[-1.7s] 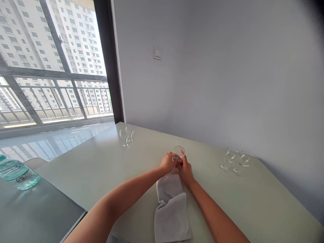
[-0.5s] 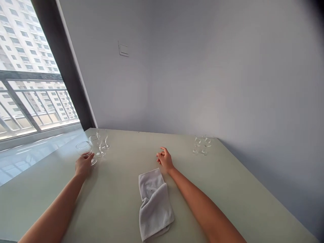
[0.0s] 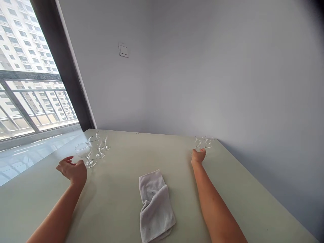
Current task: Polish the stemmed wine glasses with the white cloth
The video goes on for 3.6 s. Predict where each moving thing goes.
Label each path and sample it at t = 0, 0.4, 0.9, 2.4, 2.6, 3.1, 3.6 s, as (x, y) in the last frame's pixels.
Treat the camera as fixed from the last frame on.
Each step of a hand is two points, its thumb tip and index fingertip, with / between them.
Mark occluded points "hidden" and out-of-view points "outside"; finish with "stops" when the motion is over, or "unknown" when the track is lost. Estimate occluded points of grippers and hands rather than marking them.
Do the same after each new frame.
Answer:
clear stemmed wine glass: (192, 144) (187, 143) (132, 160) (80, 163) stops
clear stemmed wine glass: (208, 144) (208, 144) (208, 144) (201, 146) (188, 147) (126, 173) (62, 181)
left hand: (82, 163)/(72, 158) (103, 160)/(104, 156) (139, 166)/(140, 164) (67, 174)/(52, 172) (79, 170)/(71, 165) (135, 176)/(137, 174) (79, 180)/(83, 181)

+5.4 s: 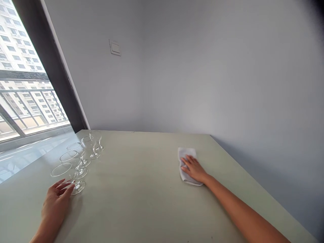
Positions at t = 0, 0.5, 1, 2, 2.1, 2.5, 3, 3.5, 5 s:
white cloth: (188, 165) (168, 211) (204, 184) (171, 166) (165, 171) (150, 189) (159, 190) (162, 186) (169, 164)
clear stemmed wine glass: hidden hidden (69, 177) (147, 160) (148, 161) (150, 169) (157, 171) (158, 171) (146, 159)
right hand: (182, 167)/(182, 158) (166, 233)/(159, 207) (201, 193)/(196, 188) (177, 157)/(173, 156) (169, 162)/(165, 158) (150, 181)/(148, 171) (158, 175)/(156, 177) (160, 172)/(156, 174) (171, 164)/(168, 156)

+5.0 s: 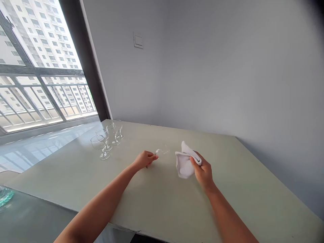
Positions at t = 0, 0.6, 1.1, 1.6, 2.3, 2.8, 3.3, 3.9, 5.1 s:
white cloth: (186, 161) (177, 179) (180, 162) (166, 171) (167, 177) (167, 176) (156, 176) (159, 182) (153, 179)
clear stemmed wine glass: (161, 151) (174, 170) (175, 163) (182, 157) (162, 161) (156, 154) (140, 147) (162, 150) (216, 142)
left hand: (158, 157)/(153, 164) (162, 173)/(165, 174) (168, 168)/(169, 158) unknown
right hand: (189, 160)/(186, 151) (174, 167)/(175, 172) (189, 156)/(183, 160) (172, 164)/(167, 165) (168, 172)/(167, 171) (170, 170)/(167, 165) (158, 185)/(156, 171) (168, 150)/(167, 152) (162, 182)/(161, 178)

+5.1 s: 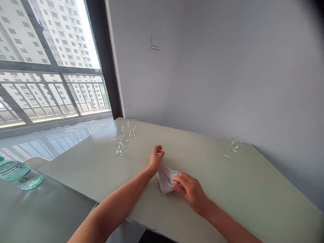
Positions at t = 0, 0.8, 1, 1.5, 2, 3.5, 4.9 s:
white cloth: (167, 180) (179, 164) (184, 169) (193, 173) (206, 171) (186, 173) (188, 164)
clear stemmed wine glass: (117, 142) (115, 144) (117, 143) (148, 143) (180, 155) (187, 167) (187, 168)
left hand: (163, 152)/(162, 148) (122, 148)/(113, 148) (124, 146)/(119, 145) (152, 148)/(150, 145) (174, 158)/(175, 156) (178, 166)/(180, 164) (179, 171)/(176, 173)
right hand: (177, 183)/(175, 180) (194, 166)/(193, 170) (196, 169)/(198, 170) (201, 167)/(201, 170) (214, 164)/(207, 165) (194, 168)/(188, 166) (185, 173)/(182, 164)

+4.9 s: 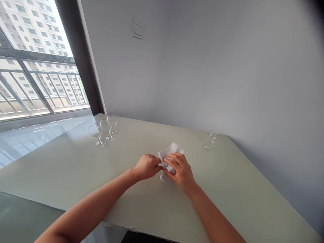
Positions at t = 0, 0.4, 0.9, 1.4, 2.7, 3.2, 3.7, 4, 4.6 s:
white cloth: (170, 158) (173, 161) (166, 171) (166, 197) (169, 180) (161, 182) (160, 188) (160, 188) (163, 184)
clear stemmed wine glass: (169, 163) (171, 160) (179, 159) (163, 163) (157, 154) (150, 146) (154, 151) (170, 144) (200, 137)
left hand: (162, 166)/(158, 169) (162, 164)/(164, 161) (168, 169)/(172, 157) (164, 167)/(170, 155) (158, 152)/(159, 153) (151, 145)/(150, 142) (161, 157)/(154, 145) (165, 162)/(159, 145) (163, 160)/(165, 161)
right hand: (167, 168)/(164, 159) (176, 159)/(176, 151) (169, 162)/(162, 161) (167, 172)/(161, 175) (167, 176)/(164, 172) (159, 172)/(157, 171) (165, 163)/(163, 158) (168, 152)/(168, 155) (195, 141)/(194, 144)

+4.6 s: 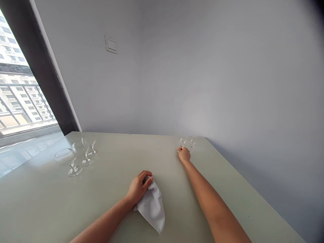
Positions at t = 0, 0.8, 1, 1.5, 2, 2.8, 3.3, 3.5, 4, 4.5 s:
white cloth: (152, 205) (154, 204) (155, 204) (156, 208) (153, 210) (158, 181) (162, 185) (173, 172) (150, 189) (155, 192)
clear stemmed wine glass: (68, 161) (68, 161) (68, 161) (68, 161) (68, 161) (106, 161) (130, 161) (146, 164) (146, 177) (154, 180)
left hand: (151, 178)/(153, 177) (144, 181)/(152, 177) (145, 185)/(153, 179) (149, 184)/(152, 181) (151, 180)/(152, 175) unknown
right hand: (179, 149)/(179, 152) (154, 170)/(155, 177) (154, 169)/(154, 176) (155, 175)/(157, 181) (153, 184)/(154, 185) (168, 169)/(167, 164) (172, 164)/(171, 164) (184, 161)/(180, 158) (156, 193)/(148, 186) (157, 178)/(155, 185)

